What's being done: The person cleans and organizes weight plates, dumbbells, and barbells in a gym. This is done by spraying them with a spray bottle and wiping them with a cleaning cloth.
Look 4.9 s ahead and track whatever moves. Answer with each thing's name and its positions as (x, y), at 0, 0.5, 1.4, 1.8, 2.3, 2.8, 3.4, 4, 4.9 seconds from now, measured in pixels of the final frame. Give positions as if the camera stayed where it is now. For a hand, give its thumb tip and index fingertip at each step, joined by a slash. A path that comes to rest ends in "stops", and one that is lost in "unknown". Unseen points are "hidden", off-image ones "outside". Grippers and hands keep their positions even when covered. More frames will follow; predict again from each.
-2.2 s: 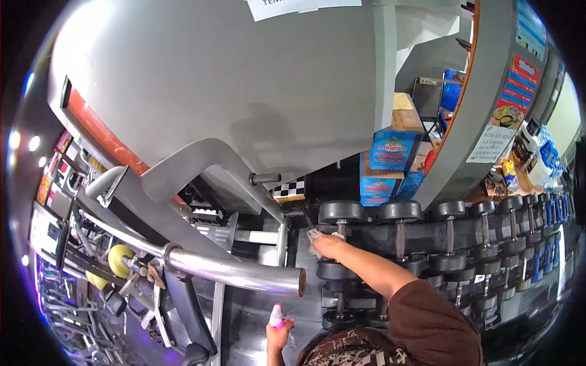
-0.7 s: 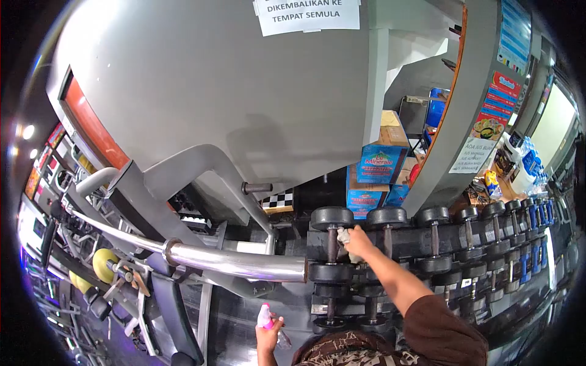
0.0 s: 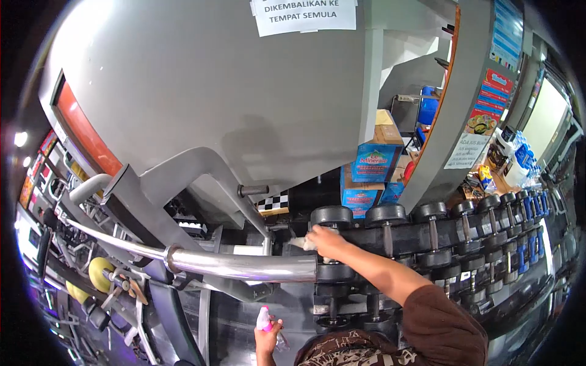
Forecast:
clear spray bottle with pink nozzle: (269, 328) (257, 336) (283, 327) (349, 310) (355, 313) (328, 312) (312, 314) (297, 312) (301, 322)
beige cleaning cloth: (304, 242) (307, 254) (323, 240) (437, 257) (391, 260) (414, 261) (415, 257) (410, 260) (419, 270)
left hand: (281, 321)/(273, 316) (264, 329)/(253, 320) (296, 324)/(290, 318) (365, 312)/(357, 307) (372, 315)/(364, 309) (344, 314)/(337, 308) (327, 317)/(322, 309) (313, 314)/(308, 306) (317, 322)/(312, 315)
right hand: (317, 246)/(310, 238) (316, 259)/(315, 255) (334, 245)/(330, 236) (443, 256)/(443, 246) (387, 284)/(387, 269) (412, 266)/(417, 258) (413, 271)/(418, 263) (408, 275)/(412, 269) (428, 257)/(424, 259)

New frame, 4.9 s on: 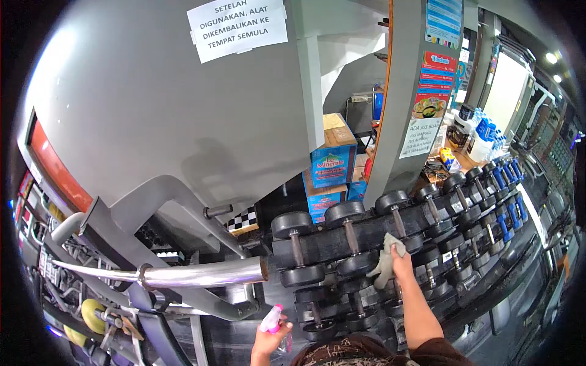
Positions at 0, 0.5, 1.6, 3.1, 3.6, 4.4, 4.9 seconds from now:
clear spray bottle with pink nozzle: (275, 327) (321, 261) (311, 275) stops
beige cleaning cloth: (387, 259) (391, 253) (364, 203) (358, 190) (348, 202) (345, 195) (360, 194)
left hand: (290, 325)/(285, 318) (338, 257)/(331, 255) (314, 257)/(314, 256) stops
right hand: (393, 246)/(391, 248) (405, 233)/(396, 233) (362, 209)/(364, 200) (360, 202)/(361, 196) (358, 206)/(357, 198) (344, 210)/(344, 203) (357, 204)/(359, 199)

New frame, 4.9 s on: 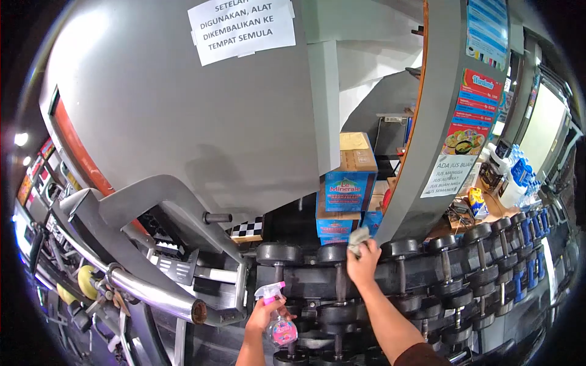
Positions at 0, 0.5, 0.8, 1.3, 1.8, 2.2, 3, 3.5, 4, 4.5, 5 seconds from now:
clear spray bottle with pink nozzle: (279, 318) (277, 320) (287, 328) (322, 322) (327, 321) stops
beige cleaning cloth: (358, 240) (348, 249) (377, 276) (376, 280) (363, 287) (367, 298) (369, 275) (370, 273) (374, 273) (363, 274) (369, 273)
left hand: (283, 300)/(283, 302) (282, 302)/(282, 303) (306, 320)/(304, 313) (339, 317)/(336, 309) (338, 314)/(334, 302) (337, 314)/(335, 302) (337, 312)/(336, 297) (338, 315)/(335, 302) stops
right hand: (351, 251)/(356, 246) (352, 264)/(351, 257) (377, 273)/(380, 269) (370, 287)/(378, 279) (363, 295)/(362, 287) (361, 302)/(364, 299) (364, 285)/(358, 281) (367, 282)/(362, 278) (363, 284)/(358, 278) (362, 284)/(354, 278) (370, 280)/(364, 275)

